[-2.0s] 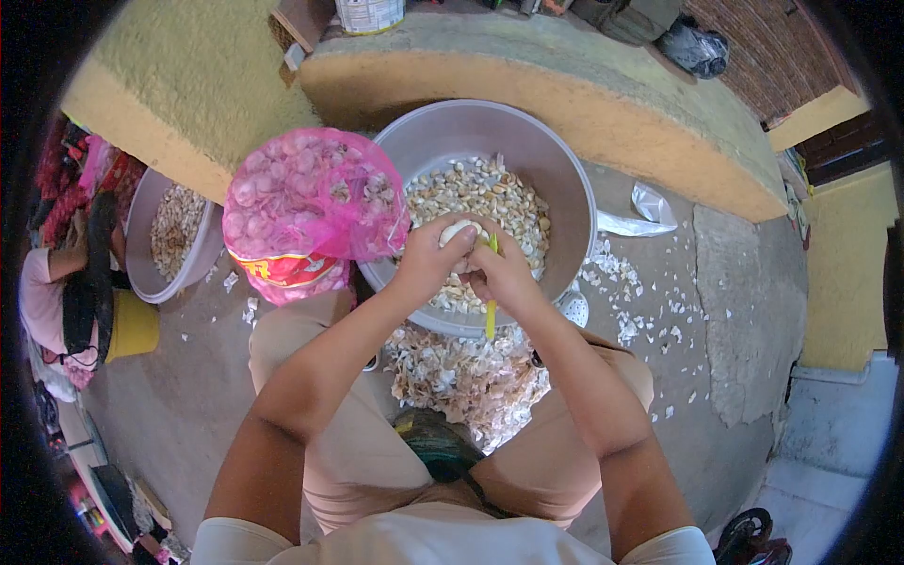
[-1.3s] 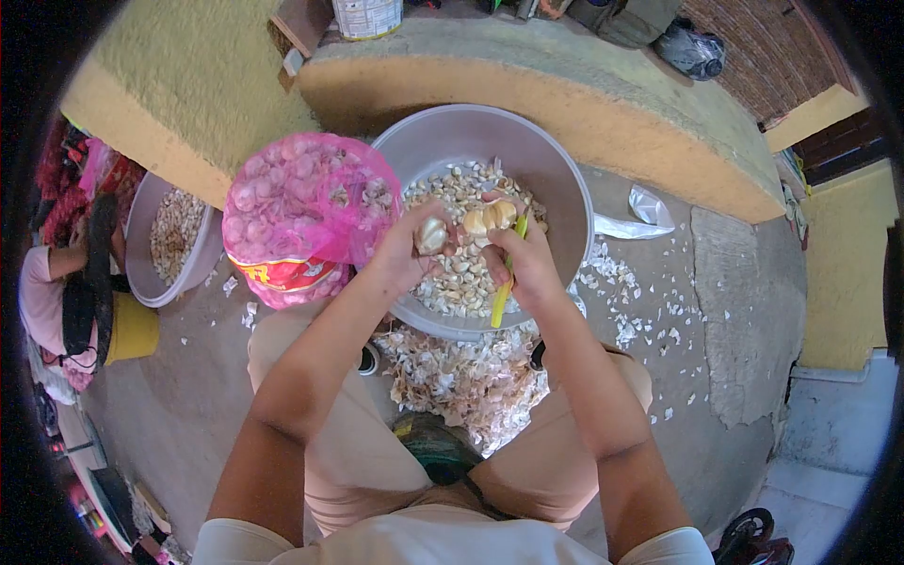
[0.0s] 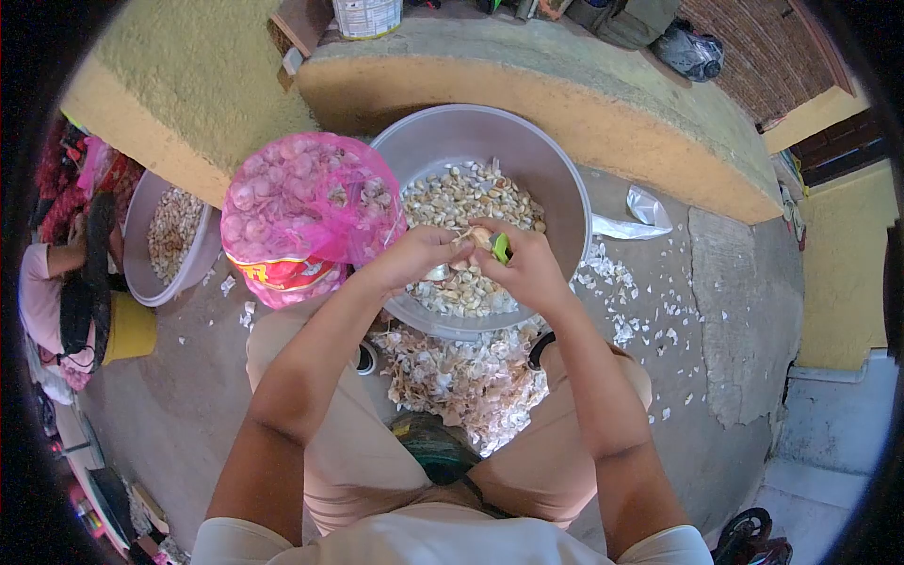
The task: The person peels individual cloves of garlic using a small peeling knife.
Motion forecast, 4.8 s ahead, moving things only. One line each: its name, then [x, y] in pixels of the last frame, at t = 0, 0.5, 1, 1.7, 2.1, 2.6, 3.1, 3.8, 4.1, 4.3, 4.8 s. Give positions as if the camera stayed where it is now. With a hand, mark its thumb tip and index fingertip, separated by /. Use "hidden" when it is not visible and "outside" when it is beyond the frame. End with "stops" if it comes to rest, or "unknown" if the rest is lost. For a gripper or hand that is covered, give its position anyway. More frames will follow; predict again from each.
small yellow-green knife: [501, 250] [520, 269] [503, 273] [503, 280] [518, 278] [501, 285] [512, 286] [501, 293] [503, 299] [506, 300] [499, 307]
garlic bulb: [468, 243] [466, 252] [465, 247] [453, 257] [465, 244] [462, 247] [465, 248] [463, 258] stops
left hand: [471, 243]/[469, 261] [460, 238]/[452, 241] [482, 268]/[459, 232] [456, 278]/[451, 260] [458, 246]/[438, 226] [469, 269]/[458, 247] [477, 272]/[465, 245] [474, 280]/[461, 245] [476, 281]/[454, 255] [480, 280]/[457, 255] [464, 244]/[470, 258]
right hand: [480, 254]/[477, 225] [490, 236]/[480, 230] [477, 238]/[478, 235] [466, 264]/[470, 255] [481, 252]/[478, 248] [470, 251]/[467, 258] [473, 249]/[474, 268] [467, 254]/[480, 277] [472, 254]/[487, 280] stops

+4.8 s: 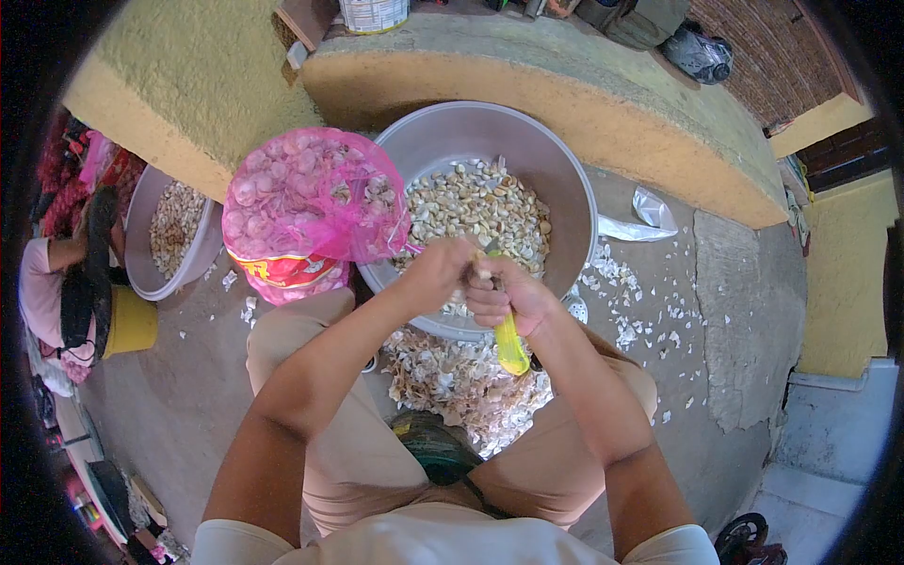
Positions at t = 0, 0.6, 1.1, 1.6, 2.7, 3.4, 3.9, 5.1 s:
small yellow-green knife: [504, 311] [529, 285] [502, 252] [528, 263] [501, 274] [506, 272] [507, 274] [472, 263]
garlic bulb: [470, 264] [440, 252] [456, 270] [456, 253] [462, 257] [465, 247] [465, 250] [455, 258]
left hand: [470, 246]/[475, 260] [431, 196]/[449, 235] [458, 219]/[479, 263] [459, 216]/[475, 248] [460, 224]/[473, 246] [476, 240]/[473, 244] [476, 247]/[475, 254] [458, 217]/[475, 242]
right hand: [479, 256]/[496, 285] [488, 264]/[492, 271] [478, 256]/[485, 241] [496, 237]/[506, 238] [479, 236]/[473, 243] [480, 240]/[480, 232] [481, 237]/[475, 242] [451, 266]/[457, 240]

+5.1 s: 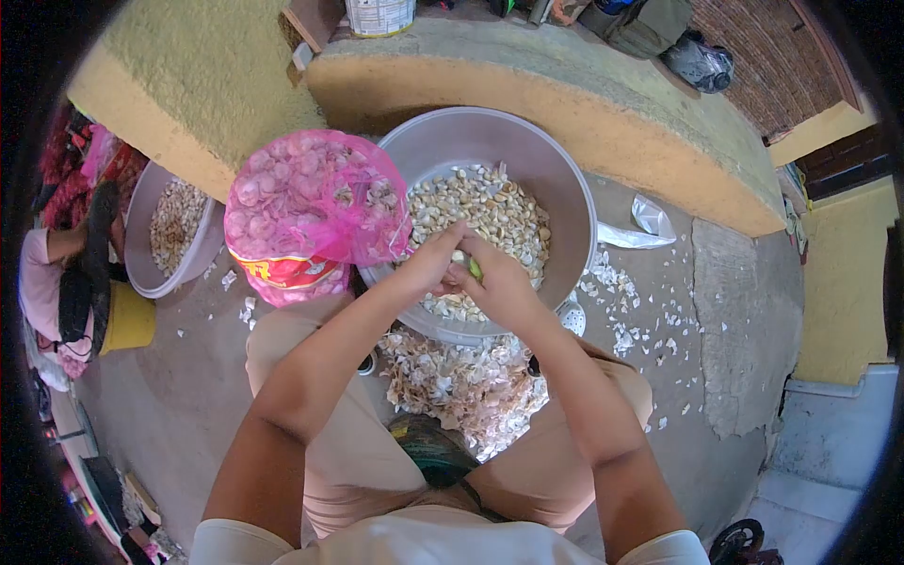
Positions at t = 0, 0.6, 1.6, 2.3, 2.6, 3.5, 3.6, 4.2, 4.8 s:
small yellow-green knife: [475, 268] [480, 263] [481, 291] [504, 275] stops
garlic bulb: [458, 263] [458, 259] [478, 235] [484, 233] [481, 234] [479, 233] [480, 232] [480, 225] [481, 238]
left hand: [461, 222]/[478, 248] [460, 223]/[473, 264] [453, 205]/[466, 246] [491, 242]/[474, 230] [483, 244]/[475, 231] [471, 227]/[462, 237] [473, 224]/[468, 234] [489, 231]/[477, 236] [484, 220]/[483, 233]
right hand: [454, 271]/[460, 246] [455, 264]/[462, 245] [503, 218]/[481, 236] [501, 218]/[494, 225] [491, 223]/[487, 231] [480, 229]/[476, 235] [481, 227]/[479, 229] [491, 225]/[486, 229] [488, 221]/[483, 230]

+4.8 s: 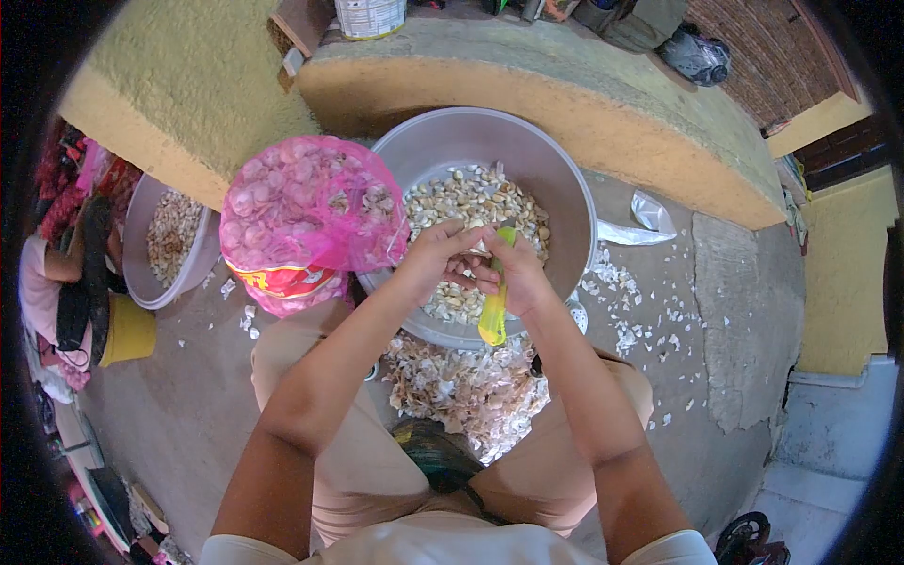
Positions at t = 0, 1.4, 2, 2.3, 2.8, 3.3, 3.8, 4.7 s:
small yellow-green knife: [497, 285] [499, 282] [510, 282] [510, 283] [498, 267] [489, 273] [498, 303] [489, 316]
garlic bulb: [479, 244] [500, 221] [498, 224] [491, 233] [479, 242] [478, 240] [478, 253] [478, 261]
left hand: [481, 227]/[481, 240] [468, 219]/[463, 237] [467, 219]/[475, 213] [470, 223]/[471, 216] [470, 224]/[471, 251] [465, 223]/[470, 250] [490, 270]/[476, 244] [491, 265]/[467, 260]
right hand: [486, 228]/[481, 237] [514, 215]/[501, 225] [514, 220]/[505, 229] [501, 227]/[499, 230] [475, 249]/[486, 240] [474, 242]/[484, 235] [484, 233]/[477, 253] [485, 243]/[479, 263]

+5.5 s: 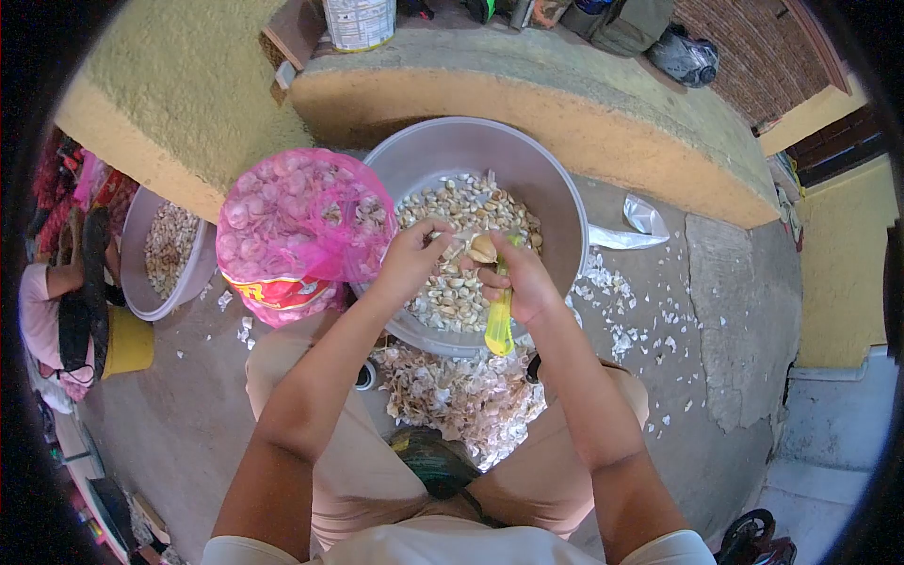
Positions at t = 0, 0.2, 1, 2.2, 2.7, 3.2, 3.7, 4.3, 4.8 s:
small yellow-green knife: [501, 297] [500, 296] [502, 288] [495, 292] [502, 296] [524, 291] [510, 292] [485, 293] [487, 296]
garlic bulb: [482, 249] [482, 253] [482, 250] [461, 253] [466, 258] [489, 260] [472, 258] [456, 252] [465, 254]
left hand: [448, 238]/[449, 234] [451, 232]/[447, 223] [466, 251]/[468, 257] [470, 267]/[460, 252] [468, 272]/[464, 262] [446, 287]/[447, 272] [464, 245]/[469, 266] [451, 238]/[452, 257] [447, 226]/[449, 259]
right hand: [496, 233]/[481, 243] [492, 233]/[481, 245] [494, 229]/[485, 237] [469, 246]/[472, 249] [475, 250]/[475, 258] [479, 258]/[487, 262] [468, 262]/[478, 256] [457, 256]/[464, 256] [476, 247]/[469, 251]

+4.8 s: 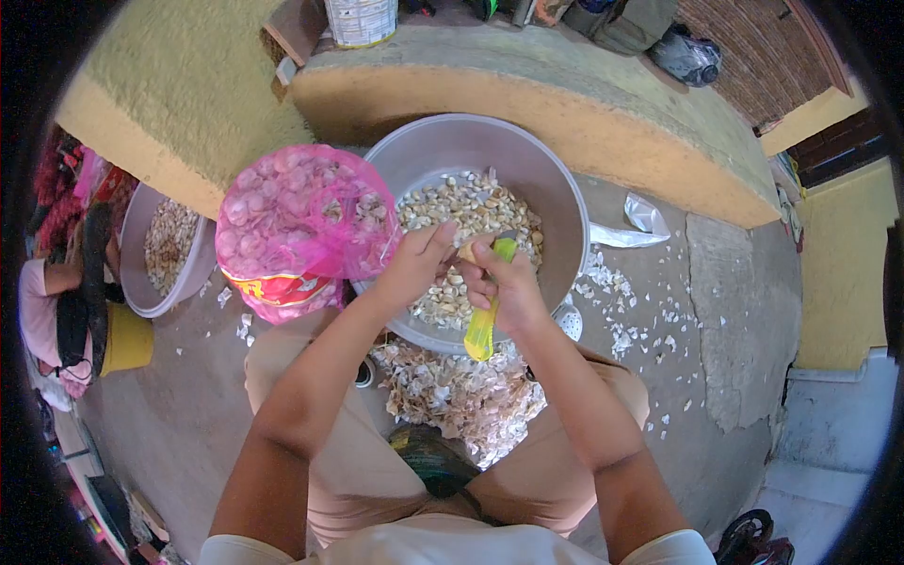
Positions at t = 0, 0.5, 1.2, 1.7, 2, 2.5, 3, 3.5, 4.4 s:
small yellow-green knife: [489, 294] [512, 289] [521, 283] [510, 257] [496, 260] [474, 280] stops
garlic bulb: [466, 251] [492, 245] [505, 235] hidden hidden hidden hidden hidden hidden
left hand: [449, 223]/[451, 257] [440, 238]/[431, 263] [475, 322]/[455, 321] [444, 260]/[442, 252] [430, 245]/[427, 229] [372, 213]/[366, 208] [371, 199]/[367, 197] [380, 200]/[367, 197] [456, 259]/[450, 240]
right hand: [478, 245]/[470, 249] [508, 234]/[478, 232] [517, 223]/[501, 228] [488, 252]/[499, 239] [478, 264]/[492, 246] [462, 286]/[472, 270] [464, 285]/[474, 274] [463, 287]/[468, 273] [451, 287]/[462, 253]

